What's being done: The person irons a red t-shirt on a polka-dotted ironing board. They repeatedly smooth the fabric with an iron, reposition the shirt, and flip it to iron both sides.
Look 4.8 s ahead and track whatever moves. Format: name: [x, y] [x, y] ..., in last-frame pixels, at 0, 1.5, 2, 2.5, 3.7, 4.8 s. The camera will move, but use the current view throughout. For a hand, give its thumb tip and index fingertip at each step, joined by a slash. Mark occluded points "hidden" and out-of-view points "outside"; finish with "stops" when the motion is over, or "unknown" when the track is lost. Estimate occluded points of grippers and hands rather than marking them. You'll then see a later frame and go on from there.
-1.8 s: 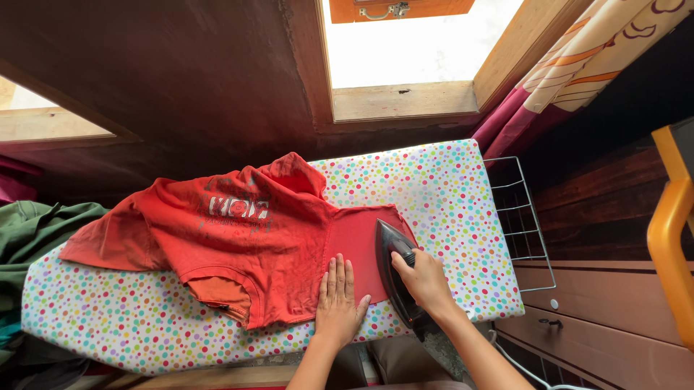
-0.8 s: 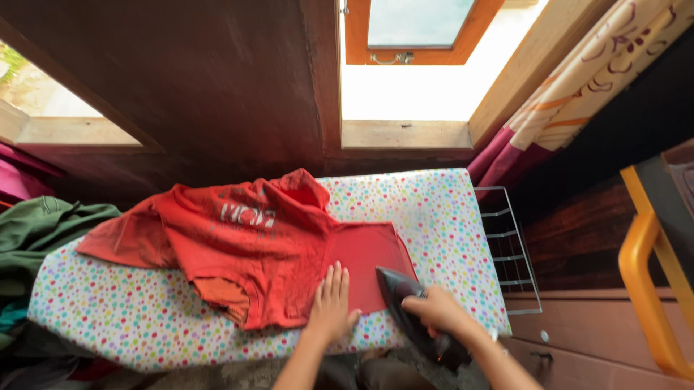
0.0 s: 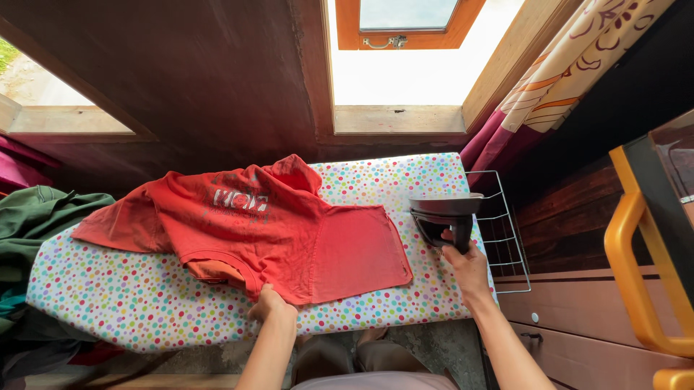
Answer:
red t-shirt: [249, 231] [299, 219] [306, 221] [296, 221] stops
black clothes iron: [446, 219] [442, 219] [423, 243] [392, 251] [363, 242] [364, 288]
left hand: [270, 285]/[259, 305] [337, 273]/[314, 253] [337, 287]/[326, 280] [334, 289]/[325, 260] [336, 296]/[297, 274] [306, 290]/[297, 261]
right hand: [446, 248]/[447, 235] [421, 296]/[423, 296] [413, 240]/[422, 252] [384, 221]/[394, 245] [338, 259]/[358, 246] [342, 280]/[363, 282]

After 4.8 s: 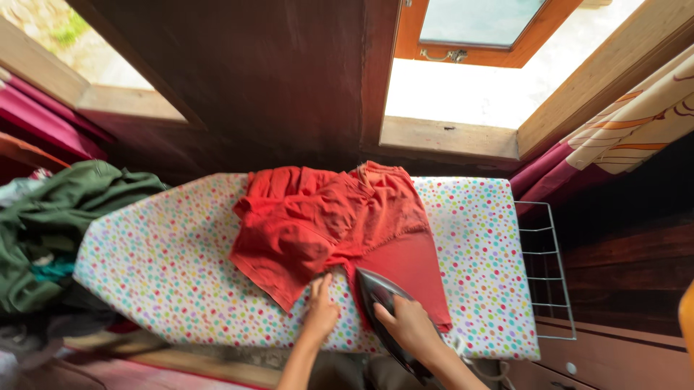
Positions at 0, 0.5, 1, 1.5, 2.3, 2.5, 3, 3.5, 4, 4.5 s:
black clothes iron: [394, 316] [427, 319] [438, 314] [419, 255] [416, 285] [431, 323] [577, 315] [536, 266] [535, 234] [513, 221]
left hand: [333, 306]/[328, 274] [379, 297]/[364, 265] [389, 324]/[372, 281] [381, 331]/[350, 290] [367, 292]/[347, 266] [385, 275]/[373, 250] [446, 316]/[453, 283] [447, 295]/[435, 248] [446, 302]/[433, 258] [374, 245]/[373, 227]
right hand: [375, 305]/[395, 311] [420, 293]/[433, 305] [432, 290]/[442, 304] [401, 273]/[420, 265] [388, 295]/[408, 293] [402, 343]/[427, 339] [553, 295]/[558, 317] [510, 249]/[514, 264] [512, 268]/[516, 265] [476, 282]/[491, 287]

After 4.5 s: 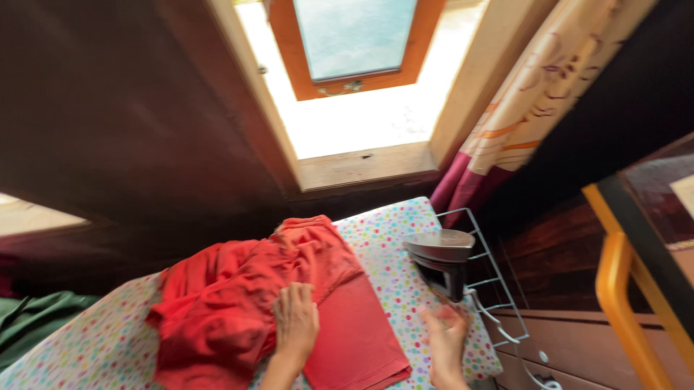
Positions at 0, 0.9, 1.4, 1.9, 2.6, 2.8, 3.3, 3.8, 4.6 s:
red t-shirt: [276, 309] [83, 231] [240, 295] [246, 287] [286, 277] [294, 298] [147, 142] [282, 292] [285, 296]
left hand: [316, 306]/[310, 288] [59, 278]/[40, 270] [226, 388]/[238, 382] [170, 375]/[175, 388] [118, 363]/[106, 362] [174, 376]/[181, 384] outside outside/[128, 379] outside/[144, 389]
right hand: [423, 309]/[441, 307] outside [331, 293]/[328, 295] [327, 251]/[328, 253] [382, 310]/[389, 300] [397, 319]/[395, 320] [364, 147]/[357, 123] [392, 300]/[394, 303] [407, 326]/[415, 311]

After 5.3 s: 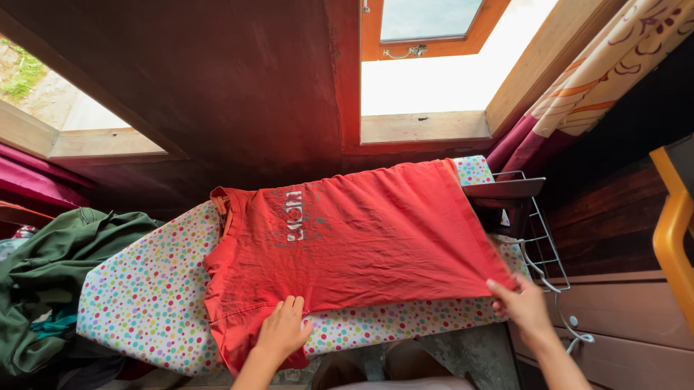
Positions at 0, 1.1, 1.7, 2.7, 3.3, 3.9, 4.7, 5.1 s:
red t-shirt: [347, 241] [352, 258] [352, 247] [313, 232] [329, 264] stops
black clothes iron: [502, 206] [502, 206] [502, 206] [502, 206] [502, 206] [501, 211] [470, 279] [436, 255]
left hand: [303, 324]/[298, 305] [305, 354]/[303, 339] [217, 293]/[200, 286] [213, 319]/[204, 324] [344, 341]/[336, 320] [362, 350]/[349, 344] [343, 276]/[312, 260] [346, 278]/[313, 262]
right hand: [489, 283]/[494, 285] [488, 319]/[499, 317] [326, 251]/[320, 241] [227, 268]/[215, 254] [454, 291]/[483, 278] [485, 235]/[500, 231] [465, 267]/[467, 280] [424, 239]/[431, 251]

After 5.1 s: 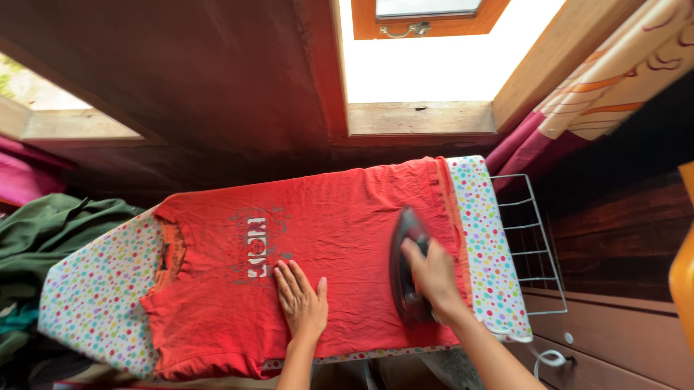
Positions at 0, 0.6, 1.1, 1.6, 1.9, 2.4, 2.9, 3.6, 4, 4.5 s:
black clothes iron: [413, 268] [438, 318] [410, 300] [361, 315] [413, 313] [406, 264] [385, 271] [390, 270] [384, 270] [361, 290]
left hand: [324, 279]/[289, 261] [294, 363]/[296, 324] [267, 366]/[287, 330] [288, 310]/[291, 298] [344, 291]/[340, 272] [379, 319]/[352, 284] [348, 331]/[333, 299] [372, 325]/[386, 282] [382, 315]/[389, 277] [269, 325]/[257, 310]
right hand: [405, 244]/[414, 256] [434, 347]/[435, 333] [396, 323]/[397, 310] [345, 346]/[356, 335] [402, 336]/[410, 327] [396, 260]/[405, 253] [380, 287]/[377, 254] [402, 283]/[401, 269] [407, 275]/[393, 252] [328, 317]/[346, 300]

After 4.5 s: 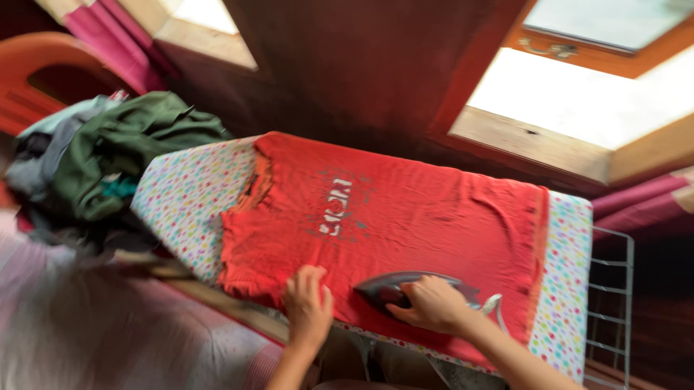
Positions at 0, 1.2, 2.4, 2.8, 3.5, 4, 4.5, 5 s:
red t-shirt: [382, 247] [360, 215] [370, 234] stops
black clothes iron: [418, 297] [270, 226] [298, 239] [292, 240] [415, 276] [493, 284] [515, 260] [529, 264]
left hand: [327, 289]/[322, 271] [243, 247]/[240, 256] [229, 268]/[230, 274] [229, 232]/[230, 227] [309, 242]/[294, 210] [433, 286]/[431, 244] [475, 302]/[458, 259] [475, 298]/[463, 258]
right hand: [390, 310]/[409, 301] [241, 231]/[266, 230] [272, 255]/[294, 244] [268, 250]/[290, 242] [406, 265]/[428, 271] [493, 259]/[509, 275] [495, 245]/[512, 247] [520, 241]/[524, 245]

